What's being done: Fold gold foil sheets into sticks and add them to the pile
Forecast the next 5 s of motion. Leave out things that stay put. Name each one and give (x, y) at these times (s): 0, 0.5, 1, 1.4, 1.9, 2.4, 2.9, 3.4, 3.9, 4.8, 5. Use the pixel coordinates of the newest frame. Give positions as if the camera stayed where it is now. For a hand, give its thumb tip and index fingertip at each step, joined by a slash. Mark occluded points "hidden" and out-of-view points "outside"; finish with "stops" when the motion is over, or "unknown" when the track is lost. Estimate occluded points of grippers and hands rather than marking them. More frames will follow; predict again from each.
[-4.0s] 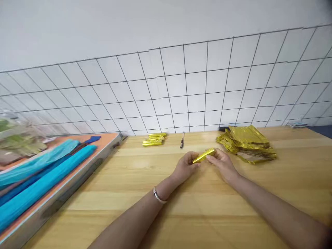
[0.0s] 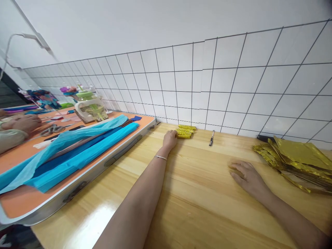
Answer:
gold foil sheet with paper backing: (301, 154) (301, 154) (301, 154) (301, 154) (300, 153) (291, 155) (289, 136) (229, 164) (230, 175) (227, 176) (227, 178)
right hand: (233, 173)/(230, 167) (233, 173)/(230, 167) (234, 173)/(230, 168) (234, 173)/(230, 168) (284, 159)/(289, 151) (282, 164)/(284, 166) (299, 146)/(293, 145) (256, 160)/(253, 159) (234, 171)/(232, 158) (228, 179)/(227, 163) (228, 179)/(227, 163)

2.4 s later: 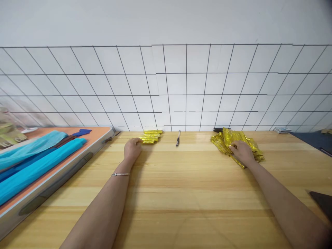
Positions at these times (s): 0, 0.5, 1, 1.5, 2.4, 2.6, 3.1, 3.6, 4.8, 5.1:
gold foil sheet with paper backing: (234, 138) (227, 125) (192, 158) (193, 168) (192, 170) (192, 172) (193, 174) (192, 174) (192, 171) (190, 172)
left hand: (139, 144)/(143, 142) (154, 133)/(154, 130) (187, 152)/(183, 148) (186, 161)/(183, 148) (193, 168)/(195, 155) (191, 172)/(191, 159) (190, 179)/(191, 164) unknown
right hand: (230, 147)/(232, 148) (233, 132)/(230, 131) (212, 148)/(210, 149) (196, 163)/(194, 152) (193, 172)/(193, 158) (194, 171)/(192, 157) unknown

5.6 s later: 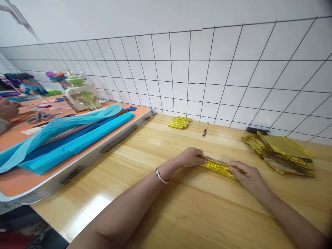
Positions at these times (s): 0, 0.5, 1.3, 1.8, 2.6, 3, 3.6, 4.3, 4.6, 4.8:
gold foil sheet with paper backing: (218, 166) (218, 169) (218, 161) (222, 165) (226, 160) (225, 163) stops
left hand: (207, 162)/(201, 162) (203, 163)/(201, 158) (205, 158)/(207, 153) (213, 158)/(213, 144) (212, 150)/(213, 153) (212, 152)/(210, 158) (208, 150)/(206, 157) stops
right hand: (231, 169)/(227, 167) (228, 170)/(225, 165) (232, 168)/(232, 168) (233, 167)/(233, 169) (237, 162)/(236, 154) (241, 162)/(238, 161) (241, 162)/(239, 164) (242, 166)/(242, 171) (243, 164)/(246, 173) (240, 162)/(245, 171)

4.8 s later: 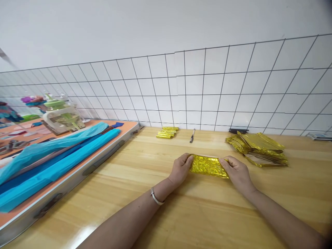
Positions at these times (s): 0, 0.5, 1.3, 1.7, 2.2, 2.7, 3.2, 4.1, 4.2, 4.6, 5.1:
gold foil sheet with paper backing: (208, 166) (206, 171) (208, 172) (208, 170) (203, 160) (202, 160) (204, 160) (201, 158) stops
left hand: (192, 157)/(191, 164) (195, 166)/(192, 164) (199, 176)/(211, 172) (198, 175)/(212, 172) (197, 167)/(208, 164) (198, 174)/(206, 167) (201, 178)/(206, 166) (192, 184)/(196, 164) (192, 184)/(196, 165) (192, 184)/(196, 165) (185, 179)/(192, 167)
right hand: (221, 161)/(227, 169) (216, 166)/(222, 170) (218, 165)/(221, 167) (216, 162)/(219, 164) (213, 156)/(215, 156) (213, 155)/(215, 156) (217, 153)/(216, 151) (203, 180)/(197, 164) (204, 181)/(198, 165) (207, 179)/(200, 167) (220, 177)/(212, 168)

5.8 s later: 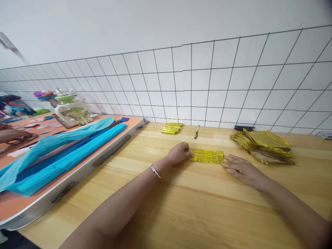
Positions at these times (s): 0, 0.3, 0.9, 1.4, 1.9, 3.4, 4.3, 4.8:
gold foil sheet with paper backing: (207, 156) (208, 156) (217, 157) (219, 158) (214, 167) (211, 167) (215, 171) (218, 167)
left hand: (193, 154)/(190, 152) (198, 157)/(194, 150) (205, 157)/(203, 152) (203, 154)/(204, 156) (206, 159)/(210, 154) (205, 187)/(212, 170) (219, 163)/(223, 155) (217, 171)/(216, 157)
right hand: (229, 172)/(223, 164) (229, 171)/(222, 164) (232, 163)/(234, 151) (237, 165)/(229, 162) (232, 174)/(223, 173) (220, 185)/(215, 164) (219, 186)/(215, 164) (218, 160)/(215, 153)

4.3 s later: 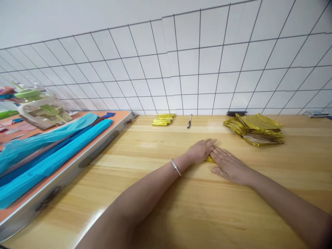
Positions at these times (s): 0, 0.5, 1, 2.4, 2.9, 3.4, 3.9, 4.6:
gold foil sheet with paper backing: (210, 158) (213, 154) (211, 154) (199, 145) (199, 145) (200, 146) (203, 148) (202, 149)
left hand: (214, 149)/(218, 141) (212, 158)/(211, 144) (207, 158)/(209, 143) (198, 157)/(200, 137) (193, 158)/(197, 141) (196, 160)/(197, 145) (202, 168)/(208, 154) (197, 169)/(203, 156)
right hand: (214, 171)/(210, 151) (213, 147)/(210, 140) (196, 142)/(198, 135) (202, 152)/(199, 137) (207, 154)/(204, 138) unknown

